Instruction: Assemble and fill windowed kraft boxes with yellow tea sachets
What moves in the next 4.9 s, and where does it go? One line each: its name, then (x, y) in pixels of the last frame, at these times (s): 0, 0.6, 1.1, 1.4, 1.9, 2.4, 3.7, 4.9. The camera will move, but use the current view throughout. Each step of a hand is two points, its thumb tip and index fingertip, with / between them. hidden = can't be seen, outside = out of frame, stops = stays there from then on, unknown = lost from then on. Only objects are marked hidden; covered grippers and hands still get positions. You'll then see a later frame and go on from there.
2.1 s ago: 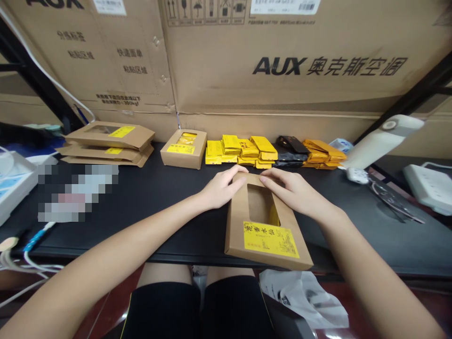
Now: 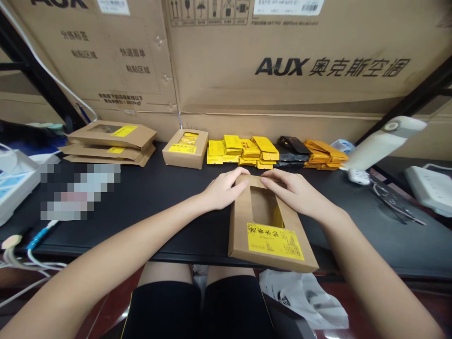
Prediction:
windowed kraft box with yellow label: (269, 221) (267, 225) (261, 218) (262, 217) (260, 216) (264, 219) (265, 223) (265, 225)
left hand: (248, 180)/(250, 178) (248, 180)/(252, 180) (242, 177)/(249, 176) (246, 175)/(249, 175) (241, 174)/(243, 176) (239, 175)/(245, 176) (246, 175)/(245, 185) (241, 175)/(246, 184)

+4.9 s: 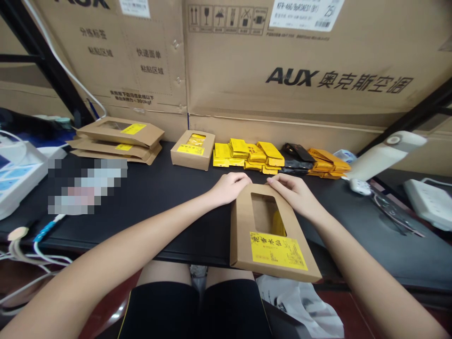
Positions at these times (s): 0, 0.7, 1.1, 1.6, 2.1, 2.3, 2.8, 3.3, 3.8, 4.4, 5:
windowed kraft box with yellow label: (270, 230) (270, 234) (271, 234) (271, 234) (271, 236) (270, 237) (270, 236) (271, 237) (269, 239) (262, 243) (257, 225)
right hand: (266, 180)/(269, 189) (268, 183)/(266, 190) (268, 182)/(265, 190) (269, 183)/(266, 191) (270, 184)/(266, 190) (270, 184)/(266, 190) (270, 184)/(266, 190) (270, 185)/(266, 190) (272, 186)/(266, 190) (272, 188)/(264, 193) (266, 184)/(265, 191)

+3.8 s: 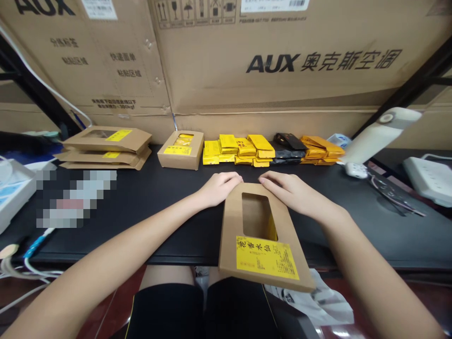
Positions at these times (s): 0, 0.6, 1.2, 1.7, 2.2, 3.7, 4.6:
windowed kraft box with yellow label: (261, 234) (254, 238) (249, 220) (257, 225) (258, 225) (260, 225) (271, 227)
left hand: (241, 176)/(242, 188) (241, 177)/(244, 189) (234, 170)/(236, 176) (244, 180)/(244, 181) (244, 181)/(247, 178) (240, 177)/(243, 175) (250, 182)/(239, 196)
right hand: (260, 179)/(256, 184) (260, 181)/(254, 187) (254, 177)/(256, 185) (252, 179)/(255, 191) (253, 174)/(256, 183) (250, 184)/(257, 194) (252, 177)/(260, 188)

